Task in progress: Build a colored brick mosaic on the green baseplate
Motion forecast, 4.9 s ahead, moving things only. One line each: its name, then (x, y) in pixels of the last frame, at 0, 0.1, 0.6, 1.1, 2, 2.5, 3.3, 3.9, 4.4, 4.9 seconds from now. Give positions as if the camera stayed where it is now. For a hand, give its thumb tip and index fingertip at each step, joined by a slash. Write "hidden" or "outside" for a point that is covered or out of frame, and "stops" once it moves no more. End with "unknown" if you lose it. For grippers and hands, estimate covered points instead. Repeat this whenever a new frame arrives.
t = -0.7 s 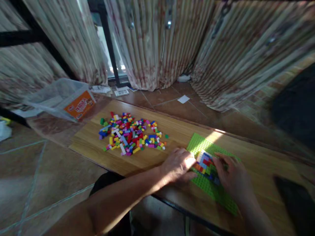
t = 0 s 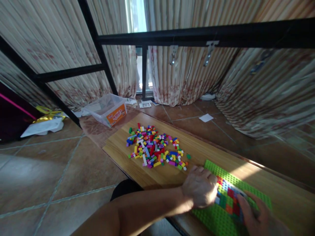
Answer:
dark green brick: (131, 130) (131, 130) (131, 130) (131, 130) (131, 130) (131, 130) (131, 130) (130, 132) (131, 133) (122, 128)
left hand: (216, 189)/(212, 186) (223, 193)/(213, 185) (237, 213)/(224, 177) (243, 231)/(234, 188) (133, 142)/(126, 135) (121, 132)/(123, 129) (131, 128)/(130, 132) (133, 137)/(137, 130) (136, 136)/(136, 135) (131, 126)/(129, 130)
right hand: (241, 204)/(240, 195) (241, 204)/(239, 194) (239, 203)/(235, 191) (239, 199)/(242, 191) (240, 192)/(236, 187) stops

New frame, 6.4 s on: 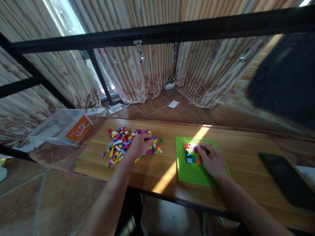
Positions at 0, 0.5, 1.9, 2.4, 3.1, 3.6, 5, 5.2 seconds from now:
blue brick: (171, 144) (191, 144) (177, 138) (188, 146) (193, 144) (190, 144) (205, 151) (205, 151)
blue brick: hidden (182, 149) (168, 140) (177, 146) (178, 149) (179, 152) (188, 161) (187, 158)
left hand: (154, 140)/(154, 145) (190, 149)/(190, 148) (178, 139)/(178, 143) (180, 137)/(183, 145) (186, 151)/(186, 145) (188, 156)/(190, 144) (198, 166)/(199, 155) (198, 162)/(197, 153)
right hand: (200, 147)/(197, 147) (192, 148)/(191, 150) (185, 148)/(180, 142) (190, 148)/(188, 145) (195, 145)/(193, 144) (193, 145)/(189, 144) (209, 152)/(204, 150) (209, 151)/(204, 150)

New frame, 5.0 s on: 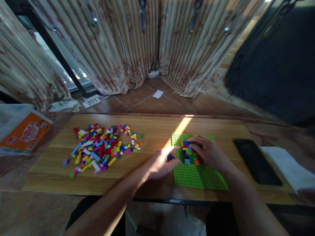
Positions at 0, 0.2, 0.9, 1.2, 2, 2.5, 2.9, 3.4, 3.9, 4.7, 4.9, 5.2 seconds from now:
lime green brick: hidden hidden (168, 148) (166, 152) (173, 148) (178, 148) (194, 143) (191, 148) (186, 151) stops
blue brick: (170, 157) (168, 154) (161, 152) hidden hidden hidden (167, 151) (168, 157) (171, 160) (176, 165) stops
left hand: (179, 161)/(180, 149) (179, 157)/(179, 147) (169, 140)/(172, 142) unknown
right hand: (190, 145)/(185, 143) (190, 144)/(185, 143) (178, 151)/(174, 145) (168, 155)/(163, 150) (173, 149)/(168, 148) (179, 150)/(174, 146) (195, 145)/(192, 142) (190, 152)/(190, 146) (184, 156)/(186, 149) (186, 153)/(187, 147) (189, 145)/(191, 141) (185, 146)/(186, 140)

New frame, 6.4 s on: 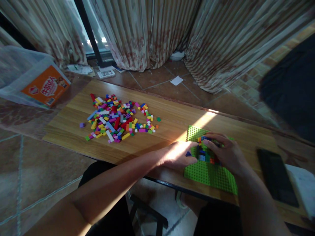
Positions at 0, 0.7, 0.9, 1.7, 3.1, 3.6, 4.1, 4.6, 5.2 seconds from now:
blue brick: (188, 154) (188, 154) (187, 154) hidden (233, 142) (227, 138) (231, 141) (227, 146) (226, 143)
left hand: (198, 161)/(201, 148) (196, 162)/(201, 147) (196, 162)/(201, 146) (197, 153)/(197, 143) (240, 159)/(214, 143) (208, 138)/(204, 143) (199, 139)/(195, 135) (206, 149)/(206, 134) (211, 150)/(216, 140)
right hand: (204, 141)/(202, 138) (203, 141)/(201, 138) (203, 140)/(201, 138) (204, 137)/(200, 136) (232, 147)/(230, 138) (229, 142)/(225, 134) (236, 145)/(227, 137) (231, 150)/(224, 143) (229, 145)/(222, 141)

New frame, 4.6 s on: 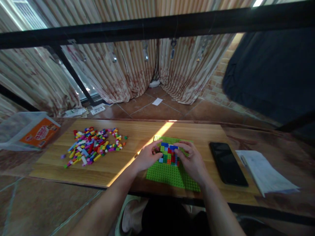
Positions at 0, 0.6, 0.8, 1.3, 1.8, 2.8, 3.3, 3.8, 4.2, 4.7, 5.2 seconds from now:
left hand: (162, 155)/(163, 142) (166, 154)/(171, 145) (166, 155)/(171, 147) (162, 157)/(165, 146) (159, 156)/(165, 145) (160, 153)/(164, 146) (159, 152)/(163, 145) (159, 152)/(163, 145) (159, 152)/(163, 145) (159, 153)/(164, 142) (170, 155)/(174, 149)
right hand: (176, 150)/(173, 146) (176, 147)/(175, 144) (174, 146)/(173, 144) (172, 147)/(171, 145) (173, 153)/(171, 150) (171, 153)/(169, 149) (177, 151)/(177, 149) (180, 150)/(179, 148) (180, 150)/(177, 147) stops

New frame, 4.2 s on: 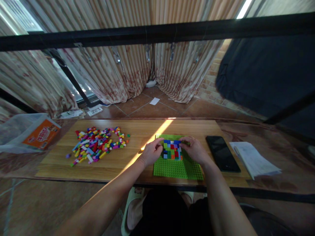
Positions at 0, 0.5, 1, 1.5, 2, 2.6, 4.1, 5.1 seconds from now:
dark green brick: hidden hidden hidden hidden (158, 152) (161, 149) (172, 143) (173, 143)
left hand: (161, 147)/(165, 140) (161, 147)/(165, 137) (172, 149)/(175, 143) (171, 151)/(175, 144) (154, 137)/(164, 139) (160, 144)/(167, 145) (149, 154)/(151, 149) (153, 157)/(157, 155)
right hand: (180, 144)/(177, 142) (180, 143)/(175, 142) (179, 143)/(176, 142) (180, 144)/(177, 142) (177, 141)/(174, 139) (163, 151)/(159, 149) (173, 146)/(170, 142) (172, 145)/(172, 140)

